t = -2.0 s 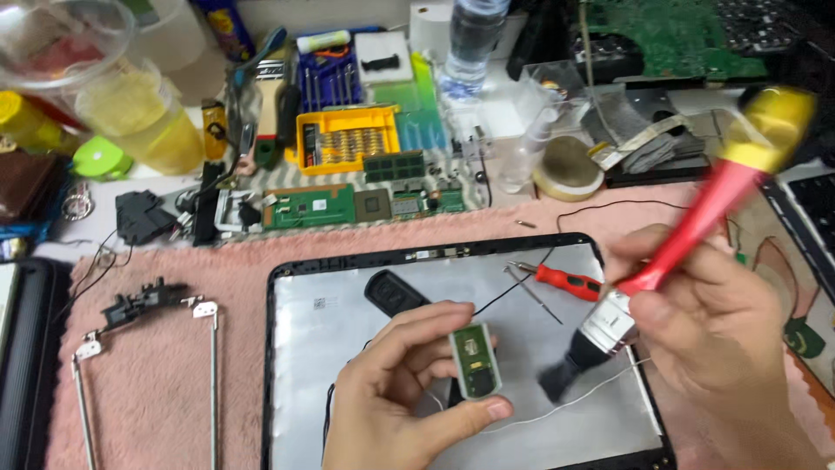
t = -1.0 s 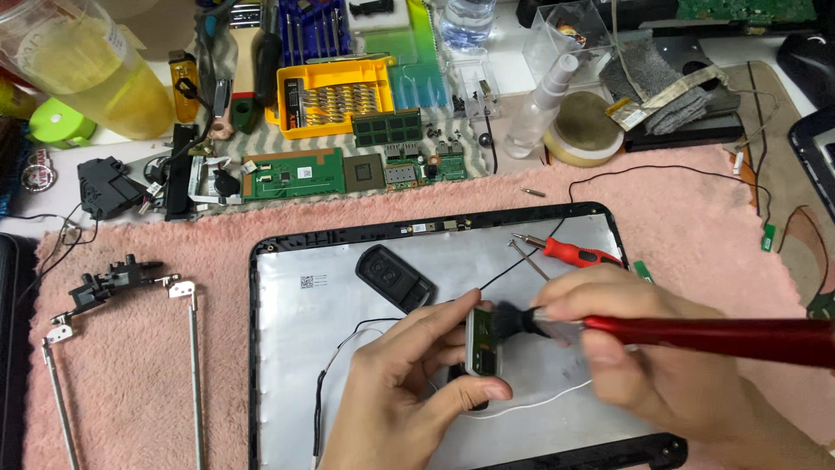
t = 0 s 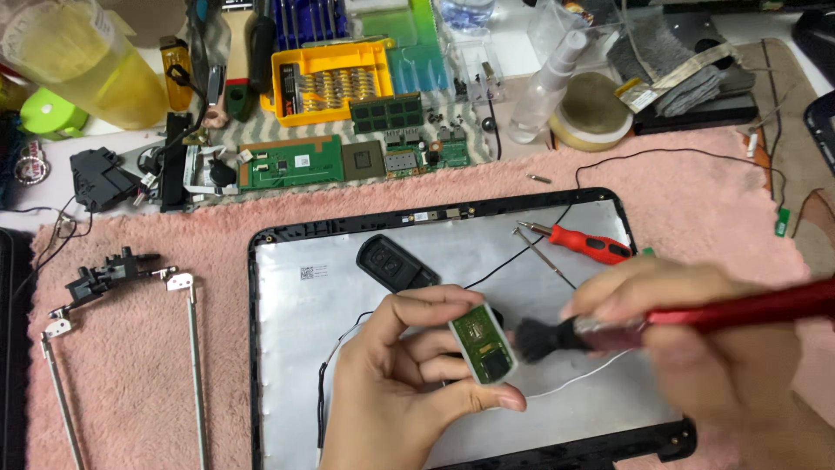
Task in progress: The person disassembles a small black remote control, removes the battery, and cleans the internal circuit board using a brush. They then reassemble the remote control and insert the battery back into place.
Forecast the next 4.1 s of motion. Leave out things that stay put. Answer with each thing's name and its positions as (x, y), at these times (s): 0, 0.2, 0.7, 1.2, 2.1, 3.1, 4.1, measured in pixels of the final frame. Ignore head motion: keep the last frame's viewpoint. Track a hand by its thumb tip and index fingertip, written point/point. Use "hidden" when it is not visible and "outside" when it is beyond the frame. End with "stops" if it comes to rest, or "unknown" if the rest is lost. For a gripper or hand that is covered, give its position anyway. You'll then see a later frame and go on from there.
red and gold paintbrush: (705, 316) (697, 261) (583, 248) (581, 234) (566, 240) stops
small green remote circuit board: (483, 345) (480, 347) (482, 354) (498, 354) (499, 345) (500, 329) (543, 316)
translucent silicone cover: (481, 349) (480, 351) (484, 357) (499, 355) (499, 344) (488, 367) (540, 374)
red-handled screwdriver: (583, 243) (583, 243) (583, 243) (563, 218) (582, 212) stops
left hand: (516, 402)/(462, 325) (507, 402)/(456, 326) (505, 411)/(459, 328) (511, 381)/(504, 372) (494, 367)/(489, 352) (484, 358)/(469, 322) (515, 391)/(519, 402)
right hand: (661, 322)/(610, 310) (661, 284)/(611, 313) (570, 271)/(574, 246) (577, 248)/(587, 216) (523, 351)/(529, 338) (511, 409)/(491, 382) (565, 303)/(554, 273)

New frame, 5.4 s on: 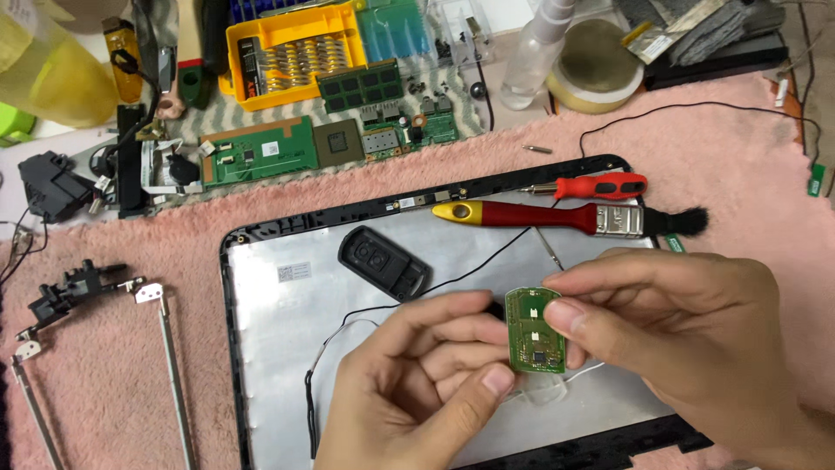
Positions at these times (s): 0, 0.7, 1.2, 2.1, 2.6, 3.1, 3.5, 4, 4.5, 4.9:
red and gold paintbrush: (569, 217) (569, 217) (569, 217) (573, 223) (739, 256) (703, 310) (722, 293) (804, 325) outside (821, 312)
small green remote circuit board: (536, 330) (537, 344) (538, 345) (483, 311) (478, 297) (467, 313) (460, 315) (458, 321) (466, 354) (451, 338)
left hand: (507, 384)/(488, 302) (506, 385)/(505, 327) (503, 385)/(506, 328) (462, 318)/(468, 273) (455, 316)/(462, 260) (432, 312)/(439, 293) (457, 332)/(449, 271) (448, 338)/(442, 279) (459, 363)/(443, 300) (444, 354)/(432, 295)
right hand: (556, 316)/(550, 288) (557, 322)/(550, 293) (559, 326)/(554, 297) (574, 247)/(548, 205) (782, 276)/(662, 213) (588, 305)/(570, 255) (596, 282)/(563, 259) (595, 321)/(566, 280) (614, 337)/(571, 321) (609, 329)/(567, 314)

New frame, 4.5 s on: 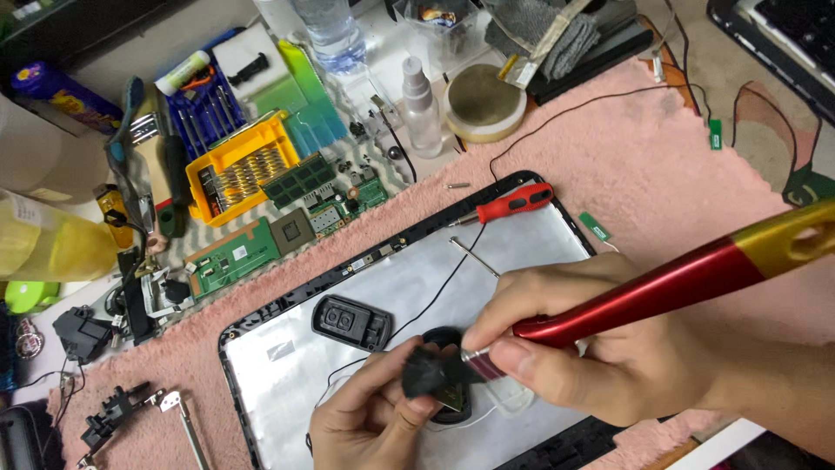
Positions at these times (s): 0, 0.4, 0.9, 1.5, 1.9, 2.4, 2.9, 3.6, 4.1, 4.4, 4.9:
red and gold paintbrush: (626, 300) (612, 299) (592, 313) (575, 333) (536, 229) (536, 184) (521, 179) (473, 203) stops
small green remote circuit board: (441, 385) (421, 375) (422, 372) (407, 356) (402, 371) (422, 372) (422, 378) (445, 384) (454, 383) (451, 379) (458, 386)
left hand: (433, 395)/(413, 341) (412, 392)/(401, 340) (413, 385)/(405, 337) (389, 368)/(396, 315) (357, 382)/(413, 315) (377, 381)/(434, 315) (375, 392)/(437, 323) (391, 399)/(451, 327) (440, 398)/(432, 347) (420, 391)/(427, 345) (439, 399)/(452, 356)
right hand: (502, 351)/(475, 344) (500, 345)/(474, 338) (498, 345)/(470, 333) (494, 363)/(483, 377) (533, 280)/(555, 321) (547, 198)/(528, 155) (544, 171)/(528, 148) (480, 422)/(523, 400) (493, 423)/(496, 379) (493, 418)/(492, 365) (490, 422)/(507, 371)

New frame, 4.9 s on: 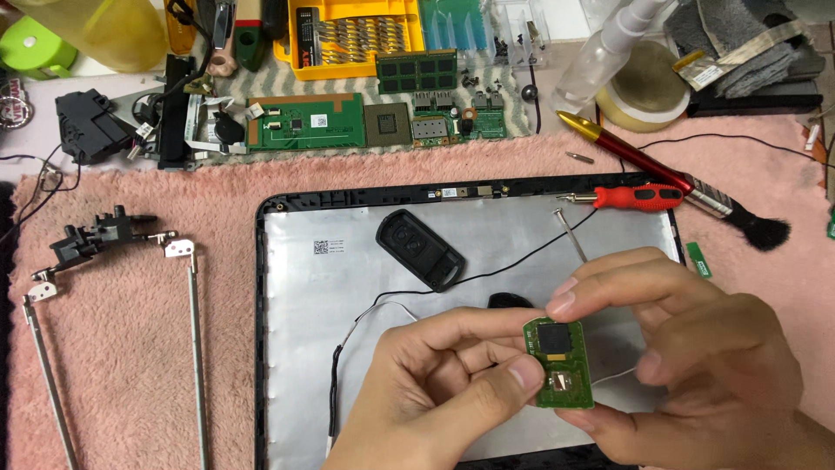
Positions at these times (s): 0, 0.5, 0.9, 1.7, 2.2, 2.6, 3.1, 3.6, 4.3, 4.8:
small green remote circuit board: (558, 363) (552, 389) (552, 395) (554, 384) (562, 380) (563, 379) (649, 304) (652, 290) (606, 303) (587, 302)
black remote shell with coin battery: (509, 303) (509, 303) (509, 303) (509, 303) (509, 303) (509, 303) (509, 303) (501, 345) (498, 320) (514, 316)
left hand: (534, 368)/(554, 328) (546, 404)/(549, 368) (549, 407)/(546, 379) (562, 425)/(566, 355) (551, 400)/(598, 356) (555, 400)/(595, 351) (485, 315)/(495, 283) (541, 393)/(523, 280) (516, 336)/(501, 258) (498, 329)/(510, 247)
right hand: (573, 412)/(654, 370) (565, 436)/(641, 391) (575, 447)/(645, 406) (579, 433)/(656, 372) (578, 429)/(671, 358) (578, 432)/(669, 355) (647, 354)/(754, 264) (683, 333)/(723, 246) (630, 346)/(645, 253) (600, 357)/(648, 261)

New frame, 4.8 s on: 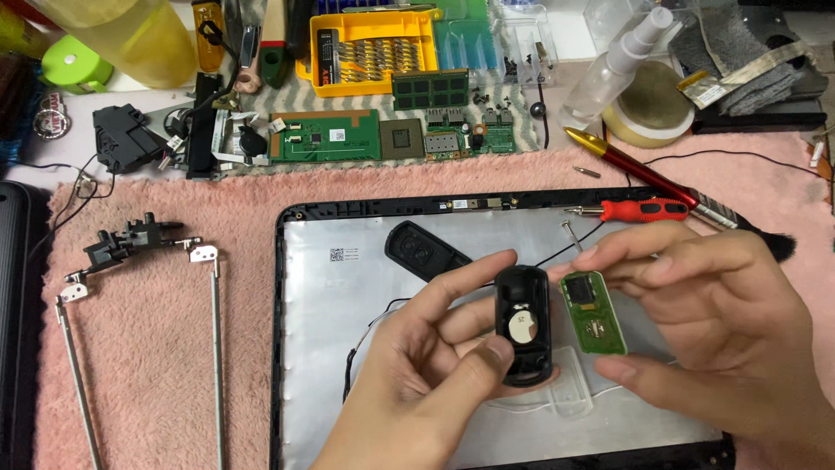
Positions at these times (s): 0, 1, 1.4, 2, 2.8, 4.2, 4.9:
small green remote circuit board: (594, 313) (578, 328) (596, 320) (576, 337) (541, 348) (543, 364) (539, 368)
black remote shell with coin battery: (523, 325) (553, 340) (552, 343) (557, 350) (537, 360) (543, 375) (538, 378)
left hand: (508, 337)/(519, 259) (558, 387)/(547, 278) (549, 391)/(550, 277) (557, 395)/(559, 283) (549, 374)/(559, 318) (540, 377)/(563, 344) (540, 380)/(560, 345)
right hand: (606, 367)/(651, 275) (593, 379)/(641, 301) (608, 372)/(675, 281) (598, 391)/(646, 297) (571, 360)/(560, 280) (559, 363)/(529, 323) (551, 366)/(529, 330)

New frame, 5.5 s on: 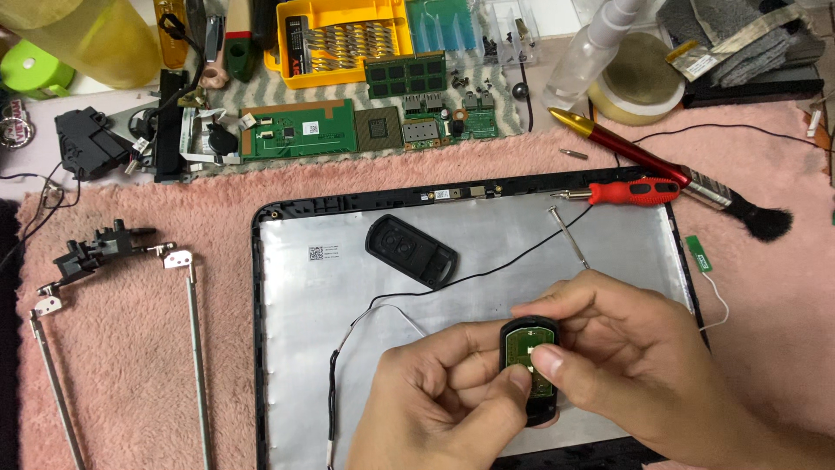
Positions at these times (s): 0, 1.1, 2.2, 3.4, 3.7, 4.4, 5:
small green remote circuit board: (528, 362) (527, 361) (520, 358) (609, 266) (577, 264) (546, 275) (546, 275)
black remote shell with coin battery: (528, 371) (527, 372) (520, 374) (505, 324) (502, 323) (491, 320) (503, 320)
thin silver screwdriver: (570, 239) (570, 239) (570, 239) (570, 239) (570, 239) (570, 239) (662, 252)
left hand: (530, 377)/(554, 343) (528, 378)/(552, 334) (522, 375)/(545, 333) (512, 342)/(513, 289) (505, 341)/(512, 283) (497, 330)/(494, 282) (507, 328)/(490, 261)
right hand: (542, 359)/(519, 324) (539, 358)/(516, 326) (539, 361)/(510, 324) (624, 249)/(636, 211) (599, 283)/(595, 278) (572, 255)/(575, 213) (645, 262)/(634, 257)

